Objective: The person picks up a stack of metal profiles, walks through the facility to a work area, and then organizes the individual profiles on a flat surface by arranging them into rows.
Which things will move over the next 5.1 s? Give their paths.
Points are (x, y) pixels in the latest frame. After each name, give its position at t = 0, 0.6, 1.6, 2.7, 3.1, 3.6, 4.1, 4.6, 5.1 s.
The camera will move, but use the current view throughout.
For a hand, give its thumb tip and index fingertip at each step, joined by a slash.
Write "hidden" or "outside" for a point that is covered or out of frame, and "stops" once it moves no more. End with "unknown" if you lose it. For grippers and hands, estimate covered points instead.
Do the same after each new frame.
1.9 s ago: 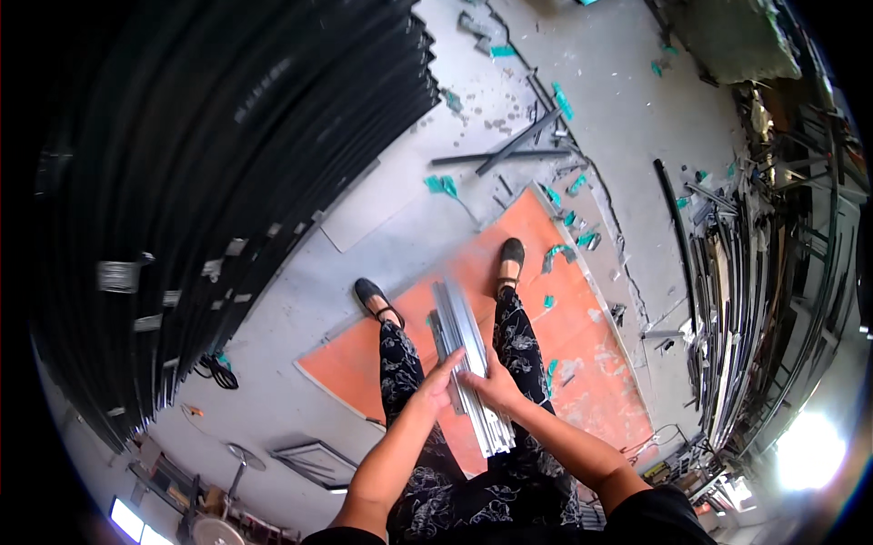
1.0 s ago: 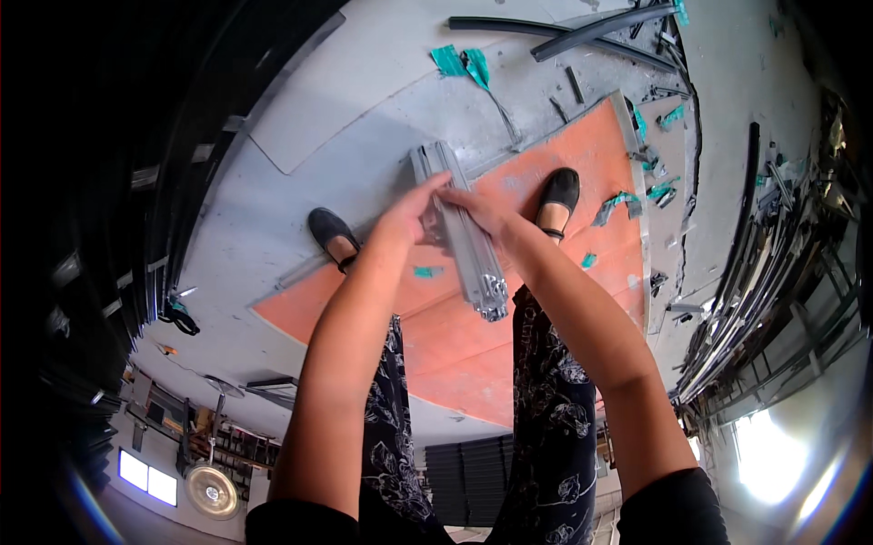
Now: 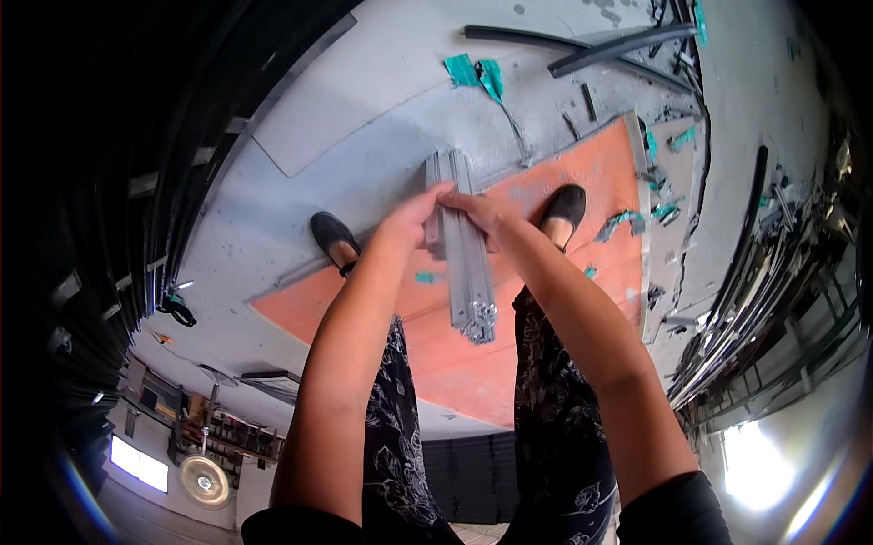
large bundle of silver metal profiles: (461, 245) (473, 243) (484, 224) (383, 179) (386, 174) (382, 181) (382, 180) (379, 186) (376, 187)
left hand: (449, 173)/(463, 198) (446, 164)/(458, 187) (440, 173)/(460, 181) (336, 163)/(335, 145) (347, 150)/(338, 152) (422, 232)/(413, 230) (429, 213)/(412, 208) (425, 214)/(412, 212) (436, 208)/(422, 205)
right hand: (439, 192)/(437, 208) (437, 187)/(434, 209) (425, 184)/(437, 208) (344, 181)/(366, 131) (348, 169)/(377, 123) (363, 171)/(389, 138) (371, 171)/(386, 140) (375, 169)/(387, 147) (388, 152)/(389, 149)

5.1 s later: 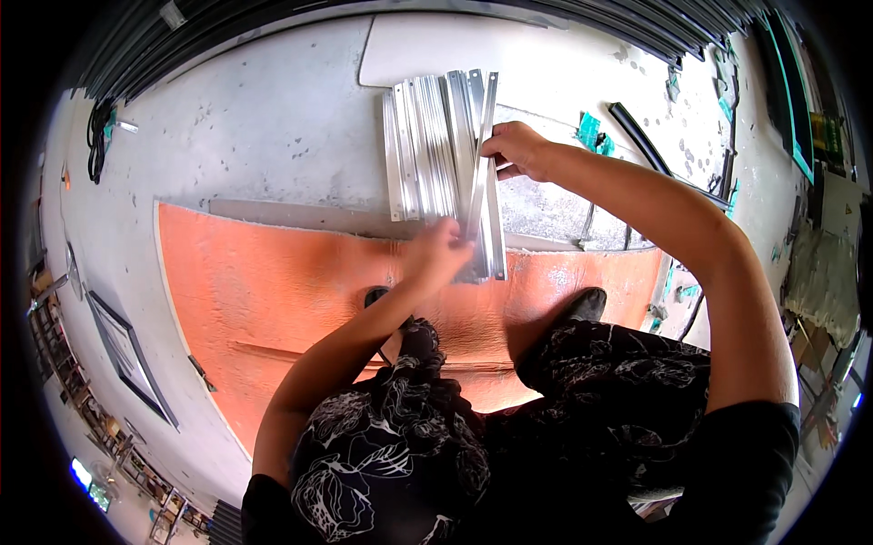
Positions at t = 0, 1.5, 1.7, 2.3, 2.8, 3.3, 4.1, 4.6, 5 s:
small bundle of long silver metal profiles: (484, 163) (489, 159) (489, 157) (497, 154) (519, 119) (561, 132) (549, 128) stops
left hand: (469, 241)/(453, 231) (481, 261)/(493, 250) (473, 260)/(474, 239) (450, 245)/(460, 238) (415, 237)/(427, 225) (417, 268)/(416, 268) (449, 253)/(450, 242) stops
right hand: (478, 148)/(478, 148) (467, 129)/(467, 137) (461, 134)/(468, 138) (480, 129)/(473, 131) (503, 104)/(500, 109) (545, 130)/(562, 120) (480, 222)/(493, 216) (469, 234)/(492, 225) (457, 241)/(483, 232)

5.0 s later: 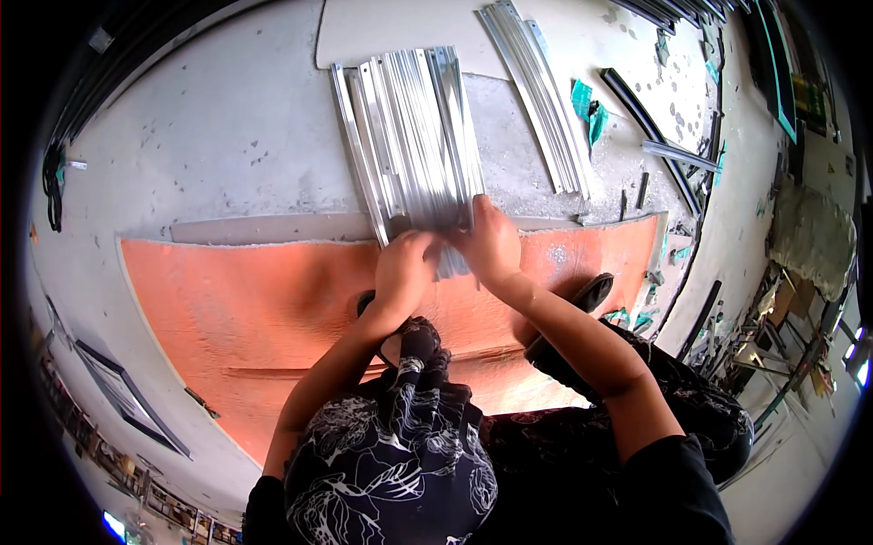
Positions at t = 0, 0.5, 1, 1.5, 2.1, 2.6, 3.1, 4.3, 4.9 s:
left hand: (437, 243)/(436, 237) (440, 254)/(437, 244) (438, 257)/(444, 247) (452, 260)/(447, 239) (456, 235)/(459, 232) (461, 232)/(453, 234) (444, 231)/(443, 220) (470, 251)/(482, 242) (451, 186)/(457, 184)
right hand: (448, 229)/(474, 216) (460, 218)/(475, 216) (458, 232)/(479, 225) (467, 232)/(486, 226) (471, 228)/(484, 215) (487, 221)/(491, 211) (503, 215)/(499, 202) (501, 185)/(500, 188) (486, 198)/(474, 204)

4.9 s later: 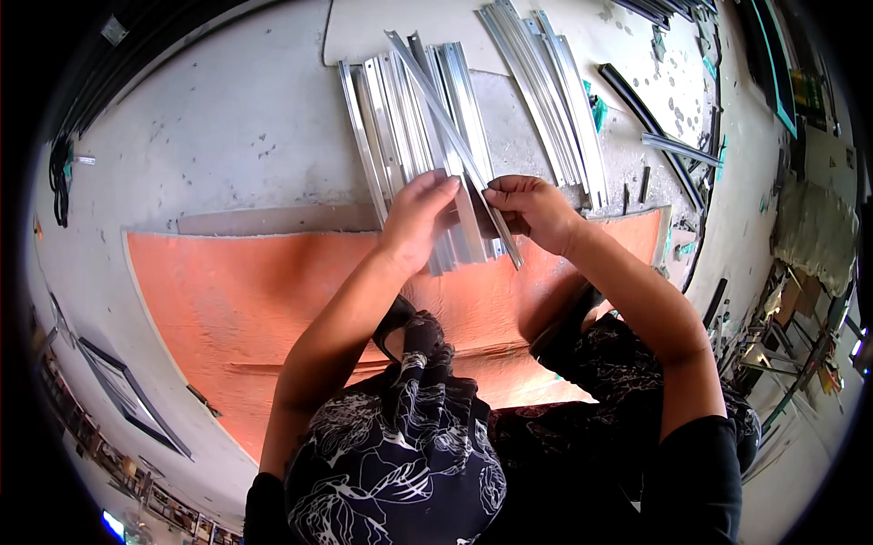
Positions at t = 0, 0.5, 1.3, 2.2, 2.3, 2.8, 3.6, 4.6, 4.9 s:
large bundle of silver metal profiles: (426, 153) (429, 151) (428, 157) (439, 163) (445, 169) (473, 168) (274, 200) (278, 229) (279, 262)
left hand: (453, 176)/(459, 175) (431, 202)/(431, 198) (375, 213)/(363, 200) (423, 213)/(415, 203) (433, 215)/(432, 208) (443, 223)/(433, 190) (298, 183)/(201, 155) (300, 227)/(238, 211) (311, 306)/(261, 238)
right hand: (488, 188)/(476, 195) (488, 206)/(495, 191) (447, 210)/(498, 152) (453, 201)/(452, 187) (456, 200)/(458, 186) (456, 205)/(471, 183) (286, 180)/(275, 146) (288, 235)/(277, 191) (289, 261)/(255, 205)

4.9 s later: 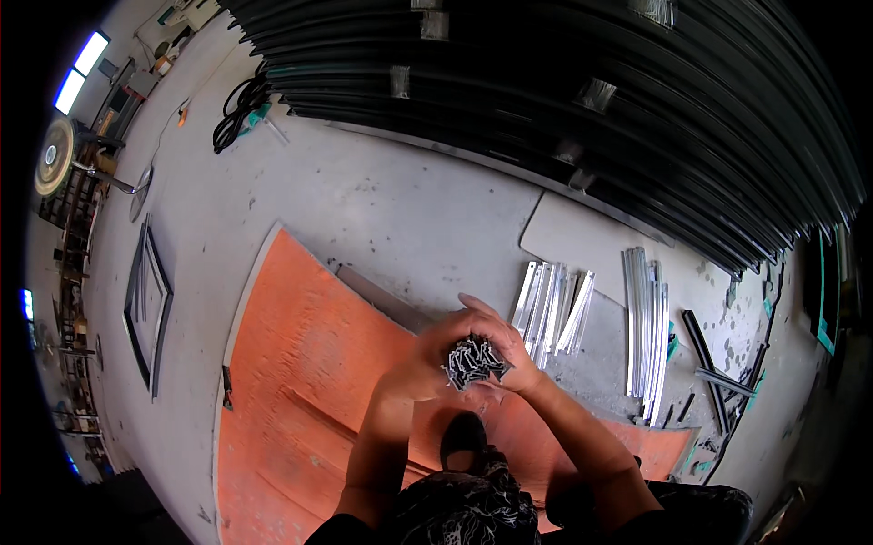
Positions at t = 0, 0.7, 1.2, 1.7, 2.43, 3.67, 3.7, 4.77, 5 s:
large bundle of silver metal profiles: (473, 361) (476, 330) (433, 338) (437, 347) (454, 354) (492, 332) (491, 332) (509, 369) (507, 365)
left hand: (497, 394)/(497, 344) (517, 371)/(434, 281) (455, 350)/(459, 298) (460, 368)/(469, 292) (483, 386)/(487, 291) (515, 329)/(487, 295) (515, 330)/(487, 296) (539, 365)/(522, 327) (537, 357)/(518, 329)
right hand: (461, 363)/(460, 317) (456, 345)/(476, 305) (468, 366)/(480, 322) (475, 353)/(471, 328) (483, 348)/(487, 329) (647, 278)/(665, 257) (640, 281)/(661, 257) (482, 353)/(476, 325) (479, 351)/(475, 328)

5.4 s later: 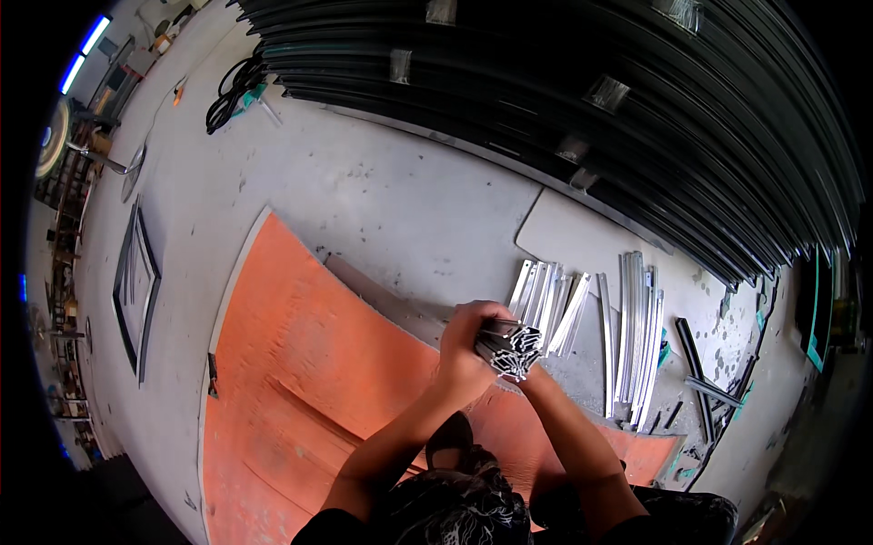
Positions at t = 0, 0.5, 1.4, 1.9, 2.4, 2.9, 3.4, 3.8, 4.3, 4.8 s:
large bundle of silver metal profiles: (506, 347) (490, 333) (411, 278) (431, 288) stops
small bundle of long silver metal profiles: (636, 338) (636, 338) (632, 332) (624, 334) (621, 341) (680, 322) (653, 367) (661, 373) (651, 379) (641, 378)
left hand: (514, 337)/(501, 316) (504, 327)/(490, 306) (437, 243)/(412, 226) (503, 283)/(498, 259) (505, 309)/(507, 290) (644, 367)/(661, 303) (656, 387)/(661, 364) (647, 388)/(657, 359) (637, 383)/(638, 362) (633, 385)/(640, 367)
right hand: (466, 345)/(464, 315) (459, 345)/(460, 307) (601, 349)/(651, 330) (613, 348)/(626, 341) (613, 347)/(619, 345) (625, 335)/(638, 326) (603, 346)/(616, 331) (609, 353)/(620, 342) (599, 353)/(605, 346) (584, 350)/(593, 339)

